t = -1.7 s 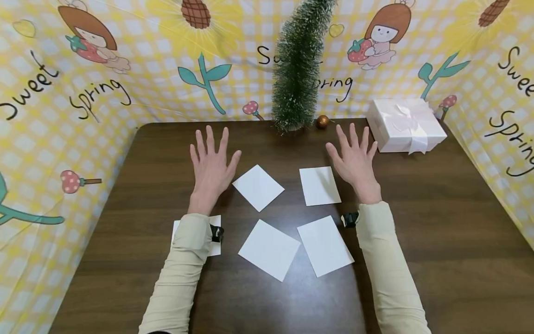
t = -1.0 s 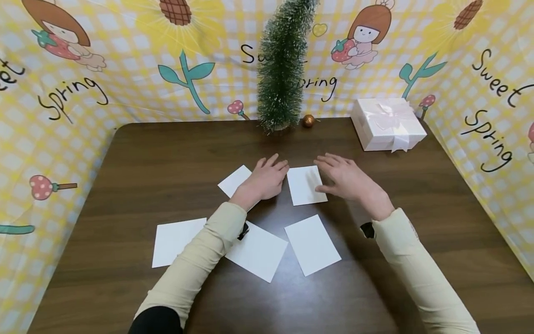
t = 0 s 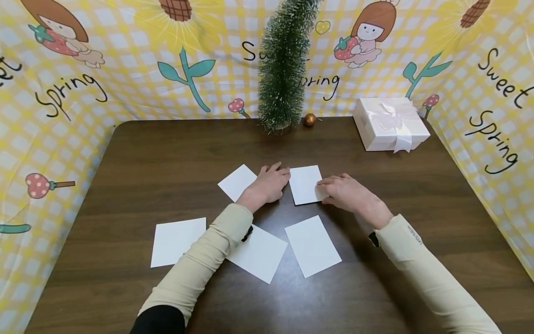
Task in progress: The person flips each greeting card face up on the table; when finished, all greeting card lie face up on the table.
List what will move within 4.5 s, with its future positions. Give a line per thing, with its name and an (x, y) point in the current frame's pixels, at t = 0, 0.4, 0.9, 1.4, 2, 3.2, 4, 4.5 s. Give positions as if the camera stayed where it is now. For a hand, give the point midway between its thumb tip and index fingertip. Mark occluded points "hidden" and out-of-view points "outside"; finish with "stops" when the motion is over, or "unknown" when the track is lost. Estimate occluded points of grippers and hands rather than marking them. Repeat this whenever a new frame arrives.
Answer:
cream greeting card: (306, 185) (306, 174) (305, 171) (307, 165) (307, 171) (306, 171) (305, 177) (310, 176)
left hand: (278, 182) (282, 181) (281, 179) (291, 173) (286, 171) (276, 179) (274, 183) (282, 211)
right hand: (312, 194) (317, 180) (310, 164) (312, 173) (313, 172) (312, 180) (311, 186) (303, 209)

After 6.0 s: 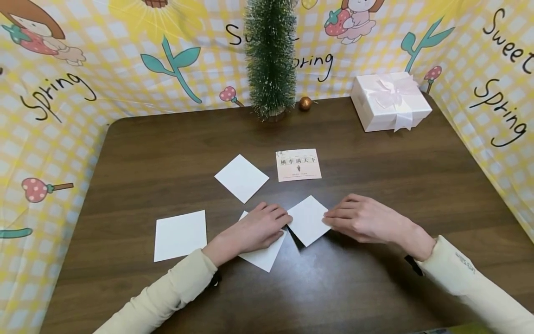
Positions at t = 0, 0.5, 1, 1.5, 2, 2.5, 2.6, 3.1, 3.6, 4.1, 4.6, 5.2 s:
cream greeting card: (309, 221) (302, 205) (297, 189) (304, 194) (303, 179) (309, 186) (308, 190) (306, 196) (306, 200) (307, 204) (301, 206) (301, 206)
left hand: (277, 226) (282, 217) (286, 199) (277, 189) (273, 183) (275, 187) (276, 190) (275, 197) (275, 203) (274, 205) (248, 181) (227, 165)
right hand: (319, 223) (311, 192) (308, 186) (314, 192) (306, 187) (316, 193) (316, 196) (317, 204) (318, 207) (319, 208) (296, 184) (239, 188)

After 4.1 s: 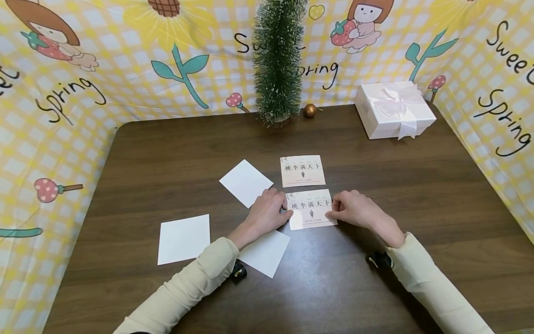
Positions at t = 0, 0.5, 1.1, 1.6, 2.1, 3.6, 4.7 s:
purple greeting card: (246, 183) (246, 183) (246, 183) (242, 184) (242, 177) (243, 155) (245, 154)
left hand: (278, 210) (253, 186) (232, 170) (232, 172) (230, 173) (222, 166) (224, 166)
right hand: (323, 215) (301, 190) (244, 192) (240, 198) (242, 186) (253, 156) (260, 165)

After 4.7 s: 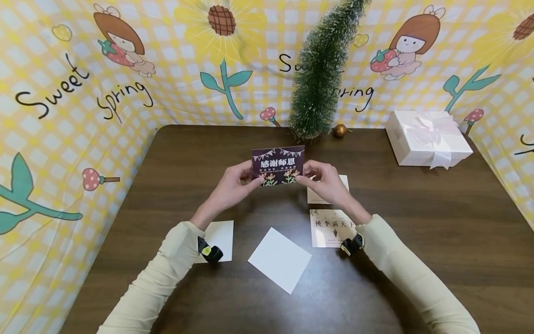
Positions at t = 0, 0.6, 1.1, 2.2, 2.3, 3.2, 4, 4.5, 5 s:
purple greeting card: (278, 166) (275, 181) (274, 185) stops
white calligraphy greeting card: (280, 260) (280, 260) (280, 260) (280, 260) (276, 262) (270, 256) (276, 212) (274, 204) (273, 197)
left hand: (256, 175) (252, 192) (250, 197) (257, 231) (257, 234) (251, 237) (255, 217) (252, 210) (253, 207)
right hand: (289, 178) (287, 192) (286, 195) (276, 261) (277, 267) (277, 264) (283, 204) (288, 205) (289, 204)

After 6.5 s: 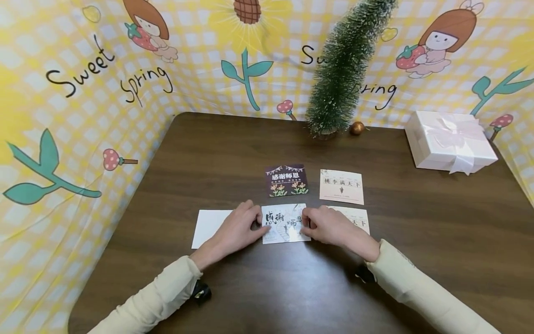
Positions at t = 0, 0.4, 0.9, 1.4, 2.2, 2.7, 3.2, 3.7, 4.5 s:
purple greeting card: (213, 227) (213, 227) (213, 227) (212, 231) (212, 216) (220, 206) (233, 191) (230, 181) (230, 194)
left hand: (253, 225) (211, 204) (186, 217) (187, 220) (193, 222) (199, 216) (215, 207) (216, 197) (212, 217)
right hand: (293, 227) (251, 222) (220, 236) (219, 236) (229, 212) (230, 195) (249, 193) (247, 179) (244, 191)

